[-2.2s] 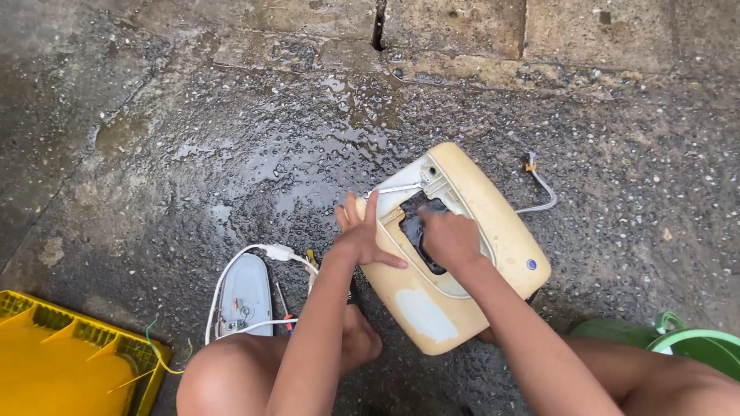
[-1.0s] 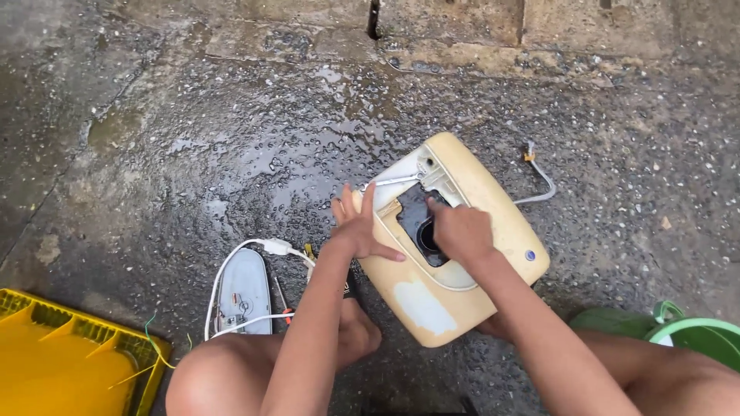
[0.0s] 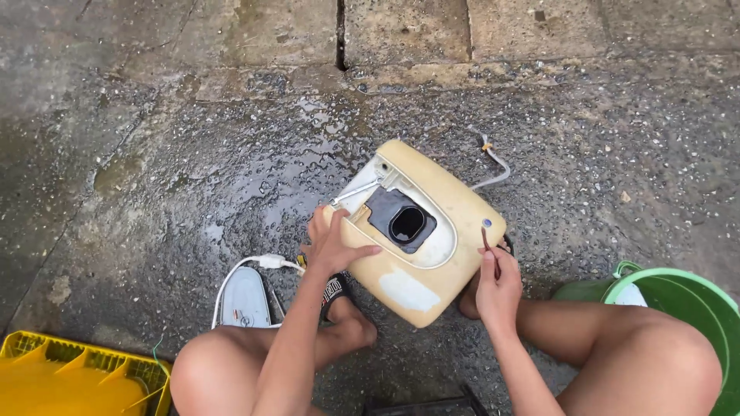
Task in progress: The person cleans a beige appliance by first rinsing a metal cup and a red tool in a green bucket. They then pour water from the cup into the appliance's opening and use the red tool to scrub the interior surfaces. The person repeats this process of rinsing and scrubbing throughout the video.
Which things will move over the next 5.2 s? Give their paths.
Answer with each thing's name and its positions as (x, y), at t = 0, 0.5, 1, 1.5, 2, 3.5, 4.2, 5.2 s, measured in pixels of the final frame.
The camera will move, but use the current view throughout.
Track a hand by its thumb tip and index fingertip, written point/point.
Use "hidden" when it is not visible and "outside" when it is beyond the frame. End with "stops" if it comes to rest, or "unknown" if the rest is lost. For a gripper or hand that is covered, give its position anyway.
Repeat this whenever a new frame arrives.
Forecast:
beige appliance (water heater): (412, 231) (407, 229) (403, 220) (412, 217) (405, 218) stops
thin red tool: (487, 244) (456, 197) (440, 210) (442, 213) (445, 206) (445, 209) (425, 210) hidden
silver socket wrench: (356, 192) (356, 192) (356, 192) (335, 243) (355, 248) (248, 307) hidden (255, 298)
left hand: (382, 251)/(350, 217) (406, 264)/(361, 261) (351, 252)/(317, 233) (323, 261)/(310, 254) (353, 273)/(355, 274) (267, 336)/(256, 331) (355, 205)/(356, 177) (379, 229)/(367, 177)
right hand: (486, 255)/(479, 251) (461, 206)/(455, 204) (450, 223)/(441, 205) (453, 223)/(442, 211) (454, 217)/(443, 205) (448, 215)/(440, 196) (431, 218)/(427, 207) (431, 218)/(415, 209)

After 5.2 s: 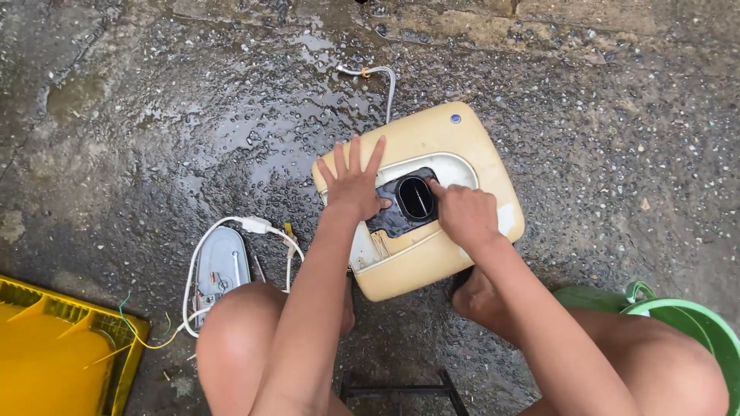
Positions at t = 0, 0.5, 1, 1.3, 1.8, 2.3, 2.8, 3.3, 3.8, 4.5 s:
right hand: (450, 196)/(431, 182) (450, 195)/(432, 179) (451, 192)/(429, 178) (450, 189)/(431, 180) (448, 190)/(430, 182) (449, 193)/(430, 185) (449, 190)/(431, 183) (450, 183)/(429, 178) (448, 182)/(424, 178) (449, 195)/(429, 180)

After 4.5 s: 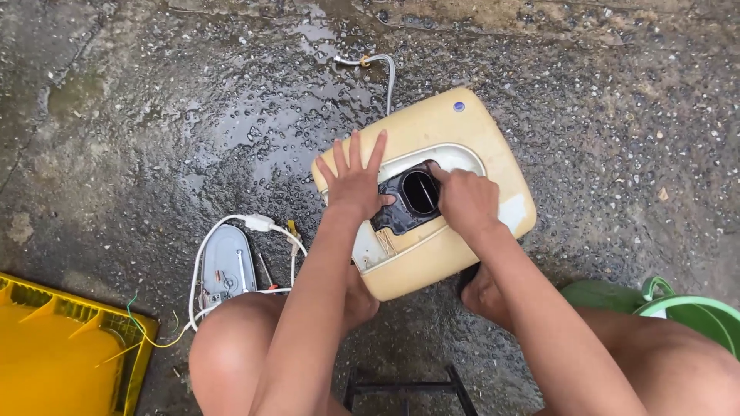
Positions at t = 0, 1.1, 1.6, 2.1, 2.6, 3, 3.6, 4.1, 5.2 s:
beige appliance (water heater): (423, 193) (423, 193) (423, 193) (429, 195) (404, 184) (400, 191) (411, 202) (457, 238) (430, 198)
thin red tool: hidden hidden hidden hidden hidden (600, 306) hidden hidden (511, 161)
metal cup: (657, 312) (657, 312) (657, 312) (657, 312) (659, 317) (633, 310) (692, 366) (737, 291) (402, 194)
left hand: (392, 197)/(381, 133) (392, 197)/(382, 133) (392, 195)/(381, 131) (388, 197)/(379, 133) (353, 186)/(347, 113) (355, 191)/(342, 119) (378, 201)/(362, 130) (484, 274)/(510, 178) (398, 227)/(380, 171)
right hand: (454, 190)/(432, 174) (452, 196)/(447, 195) (453, 195)/(452, 196) unknown

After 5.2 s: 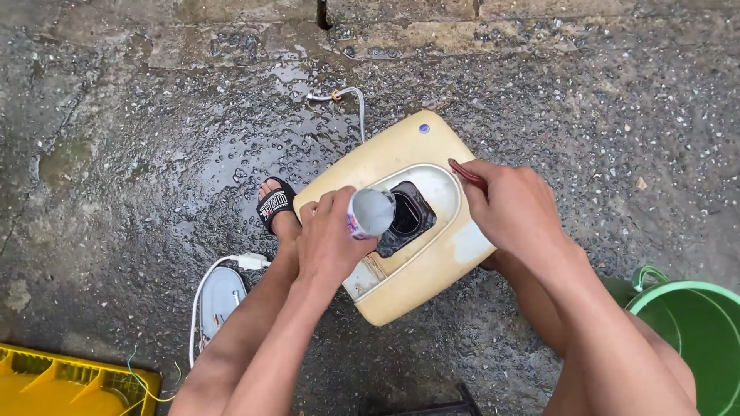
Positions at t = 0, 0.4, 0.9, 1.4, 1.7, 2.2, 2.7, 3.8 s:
thin red tool: (467, 174) (491, 167) (449, 201) (425, 208) (421, 199) hidden hidden (477, 164)
metal cup: (370, 214) (352, 202) (332, 180) (329, 176) (337, 177) (343, 177) (344, 179) (324, 191)
left hand: (375, 246)/(354, 195) (381, 230)/(345, 176) (362, 197)/(317, 157) (364, 201)/(310, 158) (365, 197)/(305, 173) (369, 199)/(311, 174) (370, 200)/(312, 175) (356, 206)/(295, 189)
right hand: (475, 188)/(462, 181) (488, 174)/(480, 176) (461, 206)/(458, 202) (435, 217)/(428, 207) (428, 206)/(421, 198) (439, 214)/(423, 204) (434, 208)/(420, 201) (482, 185)/(480, 171)

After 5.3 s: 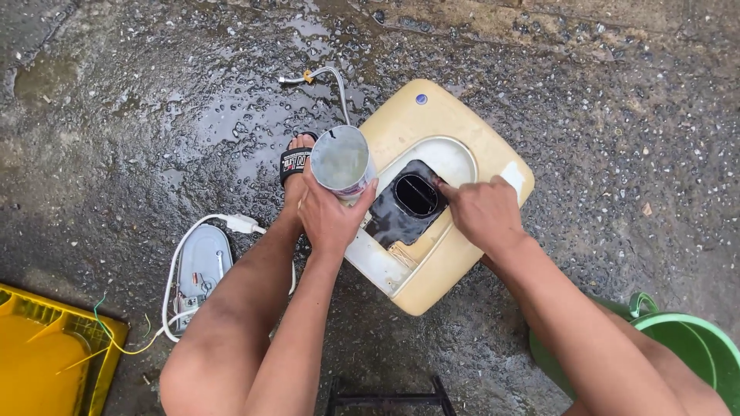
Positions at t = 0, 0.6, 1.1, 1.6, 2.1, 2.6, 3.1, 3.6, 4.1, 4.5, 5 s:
right hand: (457, 191)/(438, 187) (451, 188)/(436, 186) (446, 181)/(427, 178) (447, 180)/(428, 179) (444, 181)/(426, 180) (445, 183)/(429, 184) (444, 181)/(429, 180) (450, 178)/(433, 180) (448, 176)/(431, 176) (451, 177)/(435, 180) (454, 184)/(444, 193)

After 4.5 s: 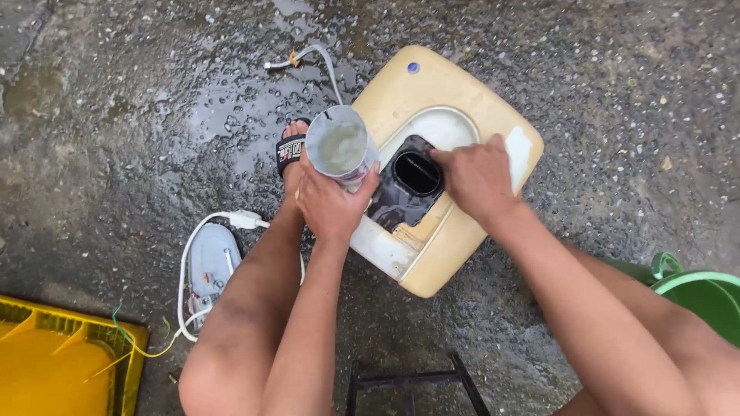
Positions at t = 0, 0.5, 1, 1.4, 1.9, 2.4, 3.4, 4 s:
thin red tool: hidden hidden hidden (455, 174) (506, 181) (502, 135) hidden hidden
metal cup: (340, 144) (342, 145) (342, 145) (346, 138) (336, 150) (348, 213) (364, 152) (365, 154)
left hand: (377, 168)/(306, 142) (377, 169)/(307, 145) (378, 169)/(310, 145) (380, 164)/(313, 139) (370, 168)/(306, 161) (390, 208)/(323, 211) (404, 171)/(340, 140) (404, 170)/(340, 143)
right hand: (453, 156)/(437, 159) (457, 162)/(447, 172) (447, 188)/(447, 192) (469, 186)/(461, 178) (514, 191)/(511, 174) (523, 146)/(509, 137) (461, 178)/(456, 182) (450, 158)/(430, 156)

